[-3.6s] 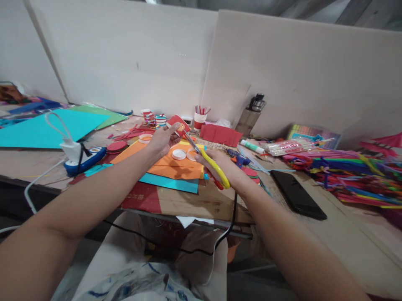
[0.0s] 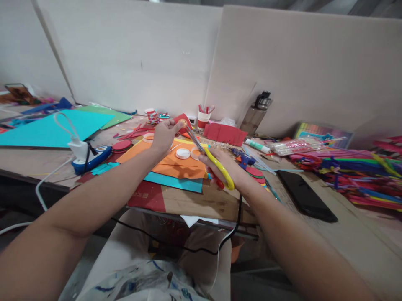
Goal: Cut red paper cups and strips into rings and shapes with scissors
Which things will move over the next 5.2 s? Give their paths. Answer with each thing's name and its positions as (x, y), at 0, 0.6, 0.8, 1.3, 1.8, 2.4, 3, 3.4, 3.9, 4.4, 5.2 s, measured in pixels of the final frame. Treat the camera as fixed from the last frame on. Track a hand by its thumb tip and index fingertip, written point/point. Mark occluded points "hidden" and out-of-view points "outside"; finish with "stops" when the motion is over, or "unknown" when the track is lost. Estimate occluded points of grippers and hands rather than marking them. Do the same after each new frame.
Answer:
red paper cup piece with gold emblem: (183, 123) (185, 123) (185, 122) (185, 123) (188, 122) (189, 121) (192, 125) (192, 126) (192, 126) (192, 126) (194, 129)
left hand: (184, 121)/(179, 127) (187, 125)/(181, 128) (186, 127)/(180, 129) (186, 127)/(183, 123) (188, 126)/(185, 125) (189, 131)/(186, 130) (189, 134)/(185, 133) (189, 135)/(186, 134) (188, 136)/(186, 134) (188, 135)/(186, 133) (190, 138)/(188, 137)
right hand: (195, 156)/(205, 165) (196, 158)/(207, 165) (196, 157)/(207, 165) (195, 155)/(206, 165) (195, 156)/(206, 165) (199, 158)/(208, 167) (205, 158)/(209, 166) (205, 157)/(206, 164) (203, 160)/(208, 165) (199, 154)/(203, 164) (201, 157)/(204, 165)

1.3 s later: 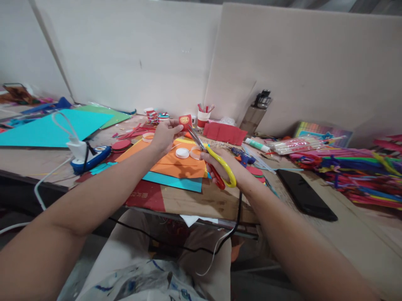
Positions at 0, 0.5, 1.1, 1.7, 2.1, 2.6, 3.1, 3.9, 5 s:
red paper cup piece with gold emblem: (185, 122) (188, 122) (188, 120) (191, 124) (191, 125) (191, 125) (191, 125) (193, 128) (194, 127)
left hand: (185, 126)/(182, 123) (188, 125)/(184, 124) (188, 130)/(185, 129) (189, 134)/(185, 132) (188, 135)/(186, 133) (188, 135)/(186, 133) (187, 134)/(185, 132) (190, 137)/(188, 137) (189, 134)/(187, 133)
right hand: (195, 154)/(206, 164) (195, 155)/(205, 164) (199, 157)/(207, 166) (204, 158)/(208, 165) (205, 156)/(206, 163) (202, 159)/(207, 164) (198, 154)/(203, 163) (200, 156)/(204, 164) (195, 154)/(207, 167)

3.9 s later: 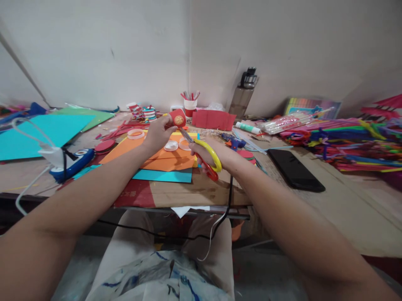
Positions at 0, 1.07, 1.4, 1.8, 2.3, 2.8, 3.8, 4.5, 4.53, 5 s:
scissors with yellow and red handles: (195, 145) (195, 144) (198, 136) (206, 119) (210, 119) (210, 121) (194, 139) stops
red paper cup piece with gold emblem: (178, 118) (178, 117) (171, 118) (187, 129) (192, 132) (193, 130) (168, 117) (170, 113) (170, 113) (175, 113)
left hand: (175, 128)/(174, 128) (174, 125)/(172, 124) (170, 120)/(168, 122) (187, 124)/(185, 127) (193, 127)/(189, 135) (195, 133)/(194, 134) (168, 114)/(164, 120) (172, 113)/(167, 118) (172, 113)/(168, 118) (175, 117)/(173, 120)
right hand: (187, 146)/(192, 154) (179, 144)/(194, 156) (187, 137)/(195, 145) (189, 129)/(200, 119) (195, 131)/(204, 121) (193, 133)/(204, 122) (181, 145)/(191, 149) (183, 142)/(193, 150) stops

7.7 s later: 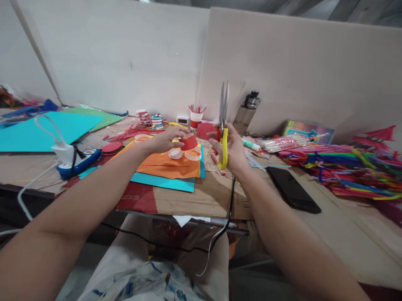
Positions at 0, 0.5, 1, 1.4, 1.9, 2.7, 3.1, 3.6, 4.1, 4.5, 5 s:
scissors with yellow and red handles: (223, 130) (214, 137) (216, 135) (201, 152) (201, 151) (199, 151) stops
red paper cup piece with gold emblem: (188, 141) (198, 141) (197, 135) (175, 127) (177, 127) (177, 127) (176, 126) stops
left hand: (184, 145)/(186, 144) (189, 133)/(186, 135) (192, 133)/(188, 137) (174, 122)/(171, 126) (178, 121)/(174, 127) (177, 121)/(171, 128) (175, 120)/(172, 127) (178, 120)/(172, 129) (177, 121)/(174, 128) (177, 122)/(172, 128) (181, 119)/(173, 127)
right hand: (205, 141)/(212, 129) (203, 148)/(206, 136) (201, 144)/(205, 133) (190, 156)/(195, 159) (190, 154)/(192, 157) (187, 155)/(193, 161) (186, 156)/(195, 163) (186, 155)/(191, 161) stops

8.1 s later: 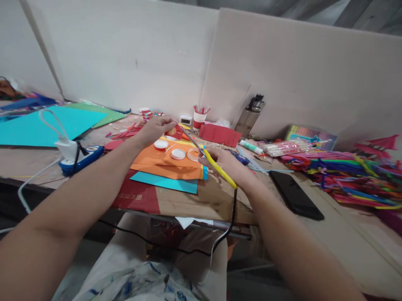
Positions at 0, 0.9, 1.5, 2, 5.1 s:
red paper cup piece with gold emblem: (178, 131) (177, 131) (186, 129) (186, 125) (191, 124)
left hand: (177, 124)/(176, 129) (171, 112)/(172, 118) (185, 123)/(181, 130) (186, 122)/(182, 128) (191, 117)/(187, 124)
right hand: (197, 159)/(201, 163) (195, 161)/(195, 164) (194, 156)/(204, 166) (196, 152)/(202, 165) (192, 148)/(193, 154)

